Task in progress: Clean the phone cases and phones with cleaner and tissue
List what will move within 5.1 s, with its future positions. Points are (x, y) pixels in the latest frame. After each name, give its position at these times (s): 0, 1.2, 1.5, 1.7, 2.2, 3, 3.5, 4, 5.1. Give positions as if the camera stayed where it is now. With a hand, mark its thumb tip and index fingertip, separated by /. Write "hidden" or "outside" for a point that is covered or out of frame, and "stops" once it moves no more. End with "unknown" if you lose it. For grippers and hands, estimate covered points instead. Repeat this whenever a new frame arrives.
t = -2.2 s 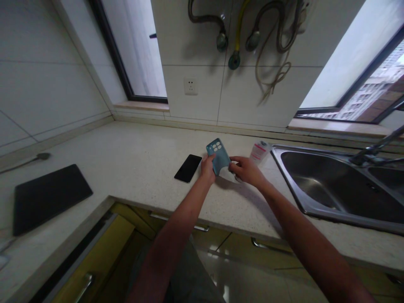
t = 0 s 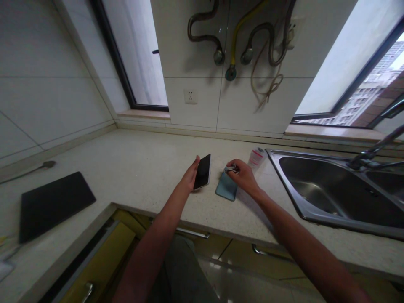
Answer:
smartphone with black screen and white back: (202, 173) (211, 172) (210, 172) (214, 175) (219, 188) (218, 176) (220, 180) (212, 171) (208, 169)
white tissue: (230, 169) (209, 181) (214, 184) (231, 168) (218, 164) (210, 170) (226, 160) (221, 166) (206, 182)
left hand: (198, 156)/(208, 165) (197, 157)/(212, 160) (197, 157)/(212, 160) (199, 158)/(216, 161) (206, 161)/(225, 169) (199, 159)/(216, 165) (200, 159)/(222, 164) (194, 157)/(209, 159) (190, 157)/(202, 159)
right hand: (230, 172)/(228, 168) (211, 195)/(199, 190) (216, 178)/(208, 175) (231, 162)/(228, 160) (223, 171)/(218, 168) (212, 186)/(207, 181) (224, 167)/(223, 162) (221, 172)/(218, 170) (208, 190)/(206, 190)

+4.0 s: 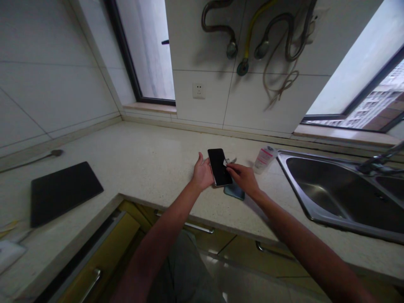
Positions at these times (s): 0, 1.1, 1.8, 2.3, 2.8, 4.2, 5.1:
smartphone with black screen and white back: (220, 167) (216, 165) (226, 175) (227, 178) (222, 171) (219, 171) (221, 176)
white tissue: (229, 162) (213, 178) (217, 167) (230, 157) (231, 163) (260, 182) (269, 187)
left hand: (201, 153)/(216, 155) (197, 152)/(209, 155) (207, 154)/(228, 160) (206, 154)/(229, 161) (204, 154)/(224, 156) (220, 163)/(220, 164) (225, 168)/(225, 167)
right hand: (228, 169)/(224, 166) (215, 186)/(213, 186) (219, 179)/(214, 172) (230, 163)/(228, 160) (233, 162)/(231, 163) (253, 169)/(259, 170) (244, 178)/(247, 186)

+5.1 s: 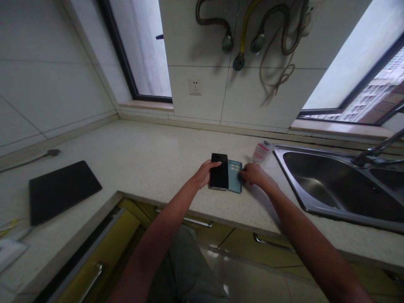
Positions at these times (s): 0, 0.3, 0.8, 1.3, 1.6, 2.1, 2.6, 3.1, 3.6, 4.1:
teal patterned phone case: (234, 177) (231, 172) (223, 171) (215, 169) (214, 169) (212, 168) (210, 165) (213, 166) (212, 161) (214, 161)
smartphone with black screen and white back: (219, 172) (218, 170) (217, 169) (218, 167) (218, 167) (215, 166) (213, 163) (216, 164) (214, 161) (216, 160)
left hand: (222, 163)/(223, 162) (221, 166)/(220, 161) (218, 168)/(216, 157) (219, 165)/(211, 151) (218, 158)/(217, 157) (211, 156)/(210, 158) (207, 154)/(207, 155) (211, 152)/(211, 154) (213, 156)/(206, 155) (215, 157)/(206, 154)
right hand: (241, 173)/(244, 180) (236, 166)/(237, 166) (227, 164)/(228, 163) (224, 167)/(222, 165) (224, 166)/(224, 167) (221, 168)/(221, 164) (214, 177)/(215, 170) (214, 181)/(215, 172) (215, 175)/(216, 170) (216, 177)/(218, 170)

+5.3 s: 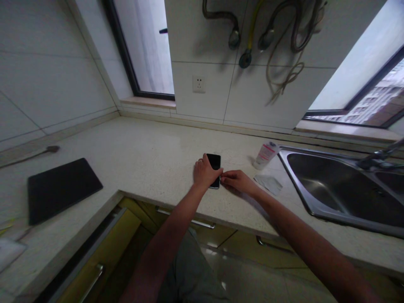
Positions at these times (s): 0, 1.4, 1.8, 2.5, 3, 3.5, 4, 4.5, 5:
left hand: (221, 169)/(205, 154) (226, 163)/(229, 164) (230, 169)/(234, 170) (227, 168)/(233, 170) (226, 168)/(230, 170) (227, 169)/(229, 171) (215, 158)/(218, 159) (200, 160)/(202, 163) (202, 162)/(203, 167)
right hand: (221, 180)/(224, 185) (231, 166)/(236, 176) (231, 168)/(232, 175) (231, 168)/(231, 175) (229, 169)/(234, 178) (229, 170)/(231, 177) (233, 165)/(238, 175) (250, 165)/(263, 176) (243, 166)/(253, 178)

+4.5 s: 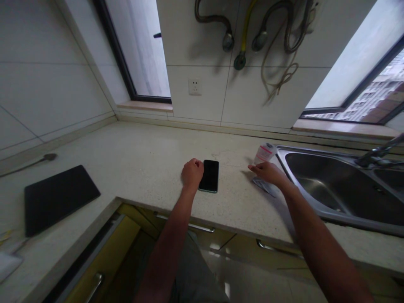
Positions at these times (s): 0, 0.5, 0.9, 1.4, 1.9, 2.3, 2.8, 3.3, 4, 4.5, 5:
teal patterned phone case: (210, 178) (210, 178) (210, 178) (210, 178) (210, 178) (213, 175) (217, 166) (221, 162) (223, 149) (228, 143) (220, 148)
smartphone with black screen and white back: (210, 176) (210, 176) (210, 176) (210, 176) (210, 176) (212, 175) (213, 170) (214, 171) (216, 169) (216, 169) (210, 167)
white tissue: (266, 186) (266, 186) (266, 186) (266, 186) (266, 186) (266, 186) (266, 186) (266, 186) (266, 186) (255, 170) (230, 174)
left hand: (198, 163)/(200, 166) (200, 165)/(201, 170) (200, 165)/(201, 170) (201, 165)/(201, 170) (220, 174)/(205, 164) (217, 175)/(206, 164) (219, 167)/(207, 159) (222, 167)/(209, 162) (209, 158)/(214, 159) (208, 157)/(216, 159) (202, 155)/(213, 157)
right hand: (248, 167)/(261, 178) (240, 168)/(252, 180) (238, 171)/(250, 181) (232, 177)/(242, 186) (221, 187)/(227, 194) (219, 188)/(226, 195) (219, 189)/(227, 195) (223, 186)/(231, 193) (266, 178)/(268, 175) (257, 175)/(257, 179) (235, 179)/(232, 180)

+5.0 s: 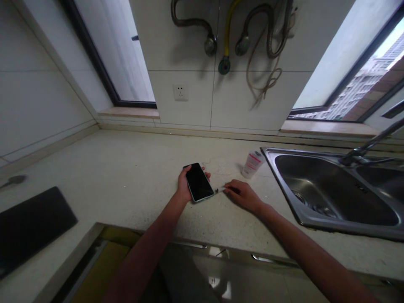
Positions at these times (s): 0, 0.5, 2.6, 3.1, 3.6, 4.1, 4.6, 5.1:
teal patterned phone case: (198, 183) (198, 186) (209, 180) (208, 182) (211, 170) (211, 171) (198, 171) (201, 171)
smartphone with black screen and white back: (198, 183) (198, 185) (208, 180) (206, 181) (209, 170) (209, 172) (199, 177) (201, 178)
left hand: (192, 166)/(203, 168) (192, 165)/(205, 170) (205, 168)/(205, 173) (202, 166)/(203, 176) (222, 181)/(203, 162) (221, 185)/(206, 165) (211, 186)/(212, 175) (210, 188)/(211, 178)

